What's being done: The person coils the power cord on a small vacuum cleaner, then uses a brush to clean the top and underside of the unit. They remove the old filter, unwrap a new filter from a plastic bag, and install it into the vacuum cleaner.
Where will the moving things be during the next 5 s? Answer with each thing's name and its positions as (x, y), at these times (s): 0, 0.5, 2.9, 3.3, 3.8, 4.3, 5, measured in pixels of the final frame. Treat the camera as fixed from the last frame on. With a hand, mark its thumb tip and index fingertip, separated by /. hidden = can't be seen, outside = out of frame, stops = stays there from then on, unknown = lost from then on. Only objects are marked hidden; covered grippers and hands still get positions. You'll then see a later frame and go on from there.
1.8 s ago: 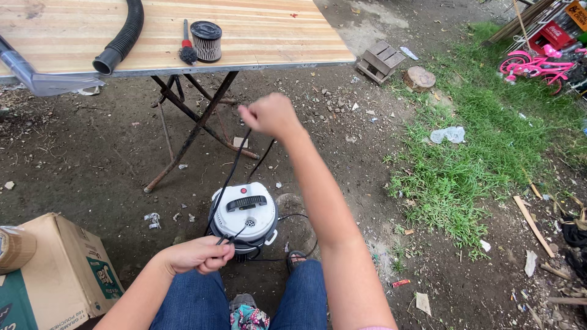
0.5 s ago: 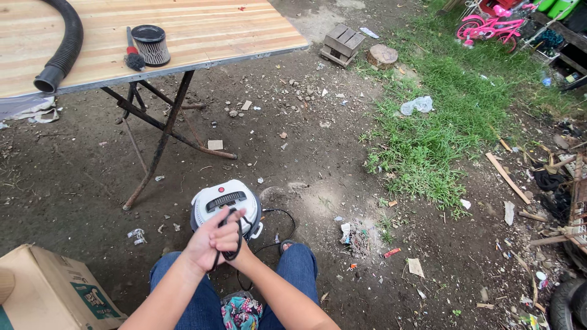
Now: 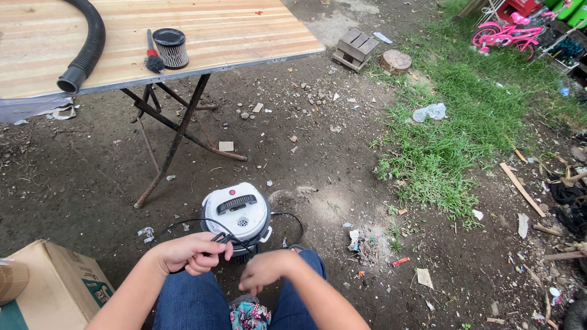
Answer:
black power cord: (223, 238) (255, 277) (224, 215) (191, 213) (226, 217) (212, 232) (190, 226)
left hand: (224, 248)/(226, 259) (256, 305)/(239, 306) (205, 217)/(234, 205) (169, 195)/(189, 199) (211, 183)/(219, 200) (205, 208)/(213, 224) (166, 190)/(170, 199)
right hand: (242, 282)/(239, 281) (228, 267)/(205, 247) unknown

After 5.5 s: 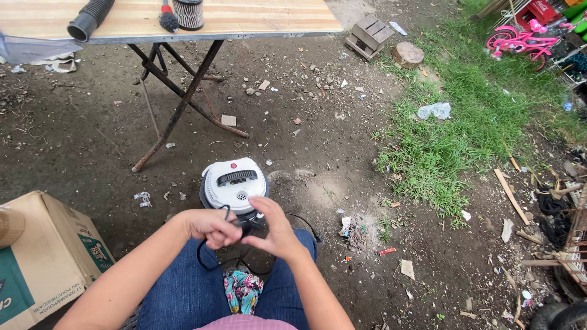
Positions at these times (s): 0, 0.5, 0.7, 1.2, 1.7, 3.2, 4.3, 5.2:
black power cord: (234, 229) (247, 216) (257, 213) (233, 203) (231, 192) (235, 195) (245, 237) (262, 209)
left hand: (237, 235)/(225, 240) (251, 219)/(241, 229) (260, 214)/(247, 225) (232, 195)/(223, 208) (214, 171)/(227, 176) (238, 167)/(241, 173) (246, 251)/(232, 252) (268, 220)/(265, 226)
right hand: (246, 241)/(251, 207) (246, 217)/(235, 205) (229, 224)/(211, 224) (246, 174)/(259, 167) (252, 171)/(255, 167) (223, 226)/(222, 222) (242, 126)/(253, 135) (283, 115)/(278, 96)

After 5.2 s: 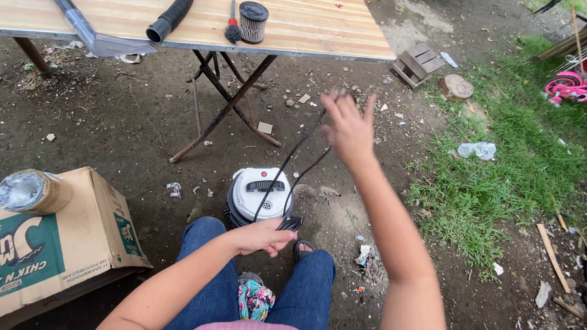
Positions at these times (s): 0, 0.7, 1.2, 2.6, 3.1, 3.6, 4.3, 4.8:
black power cord: (287, 225) (269, 233) (277, 225) (244, 207) (242, 213) (243, 183) (288, 231) (270, 269)
left hand: (291, 237)/(287, 242) (277, 244)/(273, 248) (276, 242)/(280, 242) (233, 182)/(235, 189) (231, 187)/(232, 194) (236, 154)/(239, 163) (289, 253)/(273, 255) (271, 283)/(258, 293)
right hand: (323, 135)/(322, 116) (283, 178)/(274, 169) (355, 70)/(357, 65) (309, 196)/(292, 200) (385, 192)/(384, 165) (294, 213)/(298, 200) (256, 229)/(249, 227) (308, 128)/(311, 128)

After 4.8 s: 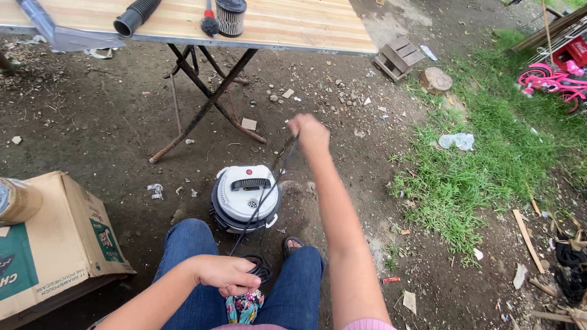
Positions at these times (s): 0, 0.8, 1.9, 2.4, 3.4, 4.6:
black power cord: (258, 268) (213, 175) (248, 247) (231, 232) (268, 243) (237, 218)
left hand: (259, 282)/(247, 292) (203, 142)/(216, 148) (257, 285)/(243, 265) (240, 216)/(239, 227) (264, 271)/(242, 264) (231, 197)/(243, 202)
right hand: (292, 124)/(295, 123) (304, 215)/(305, 213) (245, 201)/(244, 198) (329, 151)/(337, 150) (226, 241)/(220, 238) (254, 211)/(253, 203)

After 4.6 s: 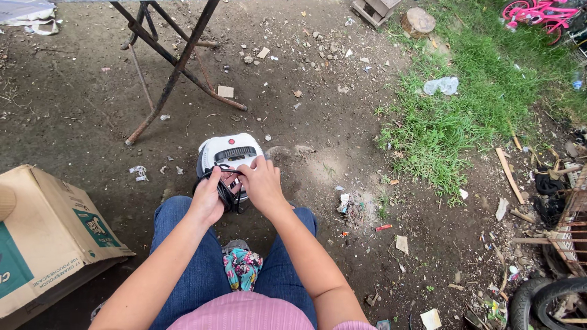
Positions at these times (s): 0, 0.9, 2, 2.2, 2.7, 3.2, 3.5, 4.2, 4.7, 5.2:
black power cord: (225, 188) (224, 181) (239, 190) (243, 187) (240, 184) (222, 182) (237, 196) (235, 179) (238, 181) (236, 166)
left hand: (216, 168)/(229, 172) (232, 178)/(242, 174) (237, 182)/(240, 179) (238, 179)/(237, 169) (235, 177)/(237, 172) (218, 174)/(216, 168) (236, 189)/(237, 182) (230, 170)/(225, 163) (236, 179)/(236, 161) (239, 163)/(231, 155)
right hand: (241, 179)/(239, 171) (232, 192)/(239, 169) (248, 197)/(247, 175) (249, 200)/(250, 173) (246, 190)/(243, 177) (256, 184)/(255, 176) (268, 143)/(267, 139) (239, 186)/(238, 173) (243, 187)/(250, 165) (237, 171)/(242, 162)

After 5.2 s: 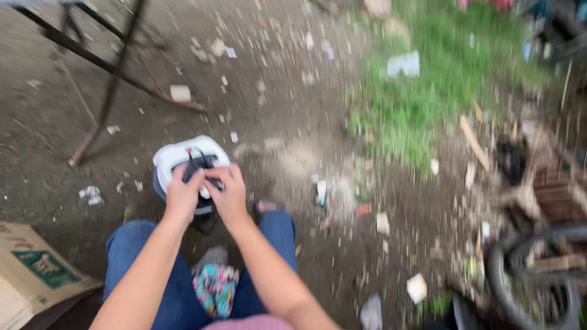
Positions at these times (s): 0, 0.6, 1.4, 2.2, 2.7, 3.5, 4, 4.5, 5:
black power cord: (199, 174) (189, 201) (219, 184) (220, 180) (266, 192) (234, 207) (218, 201) (231, 220) (227, 215)
left hand: (203, 170)/(194, 162) (183, 191)/(182, 180) (221, 178)/(221, 177) (215, 175)/(209, 165) (217, 223)/(210, 216) (230, 210)/(228, 199) (232, 193)/(216, 205) (239, 205)/(240, 213) (187, 198)/(177, 174)
right hand: (200, 179)/(203, 169) (203, 210)/(208, 200) (226, 195)/(240, 171) (230, 184)/(231, 172) (267, 189)/(264, 188) (229, 204)/(221, 205) (208, 215)/(218, 206) (230, 213)/(228, 209) (241, 208)/(232, 204)

